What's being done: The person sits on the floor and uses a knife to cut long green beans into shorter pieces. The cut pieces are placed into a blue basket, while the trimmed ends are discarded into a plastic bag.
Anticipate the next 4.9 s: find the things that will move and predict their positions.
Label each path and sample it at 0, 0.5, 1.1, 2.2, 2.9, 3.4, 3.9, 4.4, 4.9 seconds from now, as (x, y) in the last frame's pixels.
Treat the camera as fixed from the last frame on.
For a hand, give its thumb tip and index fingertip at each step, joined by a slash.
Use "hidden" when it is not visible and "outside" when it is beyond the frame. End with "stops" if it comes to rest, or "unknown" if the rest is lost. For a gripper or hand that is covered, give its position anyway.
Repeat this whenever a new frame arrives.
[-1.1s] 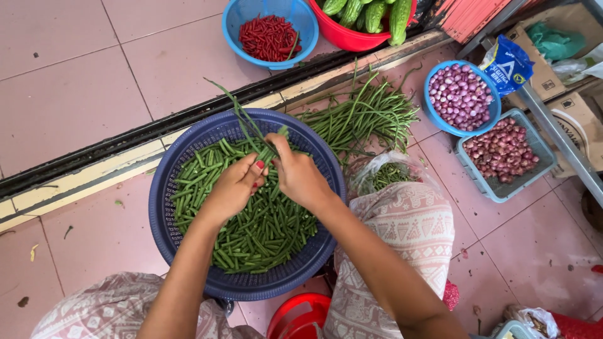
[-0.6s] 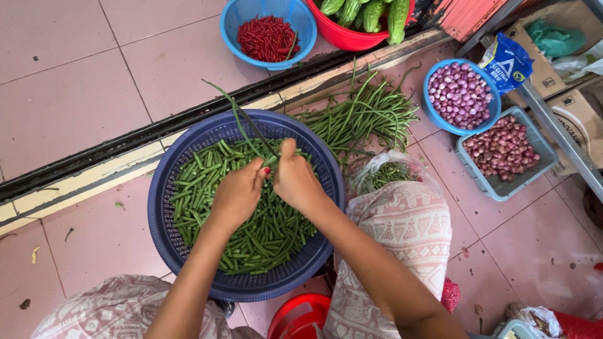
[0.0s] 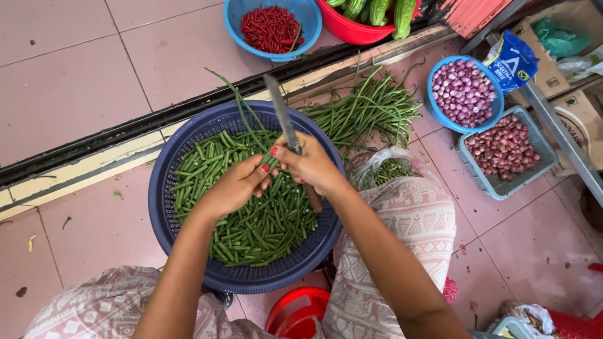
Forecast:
kitchen knife with wooden handle: (293, 142) (284, 149) (274, 156) (304, 134) (292, 145) (285, 151) (286, 144) (302, 131) (302, 131)
left hand: (267, 168)/(272, 177) (256, 159)/(261, 168) (266, 168)/(264, 171) (265, 167)/(269, 177) (261, 162)/(263, 175) (266, 163)/(267, 173) (267, 166)/(277, 176) (274, 174)/(270, 176) (261, 166)/(252, 166)
right hand: (275, 148)/(276, 151) (282, 157)/(272, 124) (282, 172)/(286, 152) (283, 141)/(284, 130) (276, 171)/(268, 142) (275, 164)/(286, 148) (271, 156)/(274, 156) (285, 142)/(288, 144) (284, 140)/(287, 141)

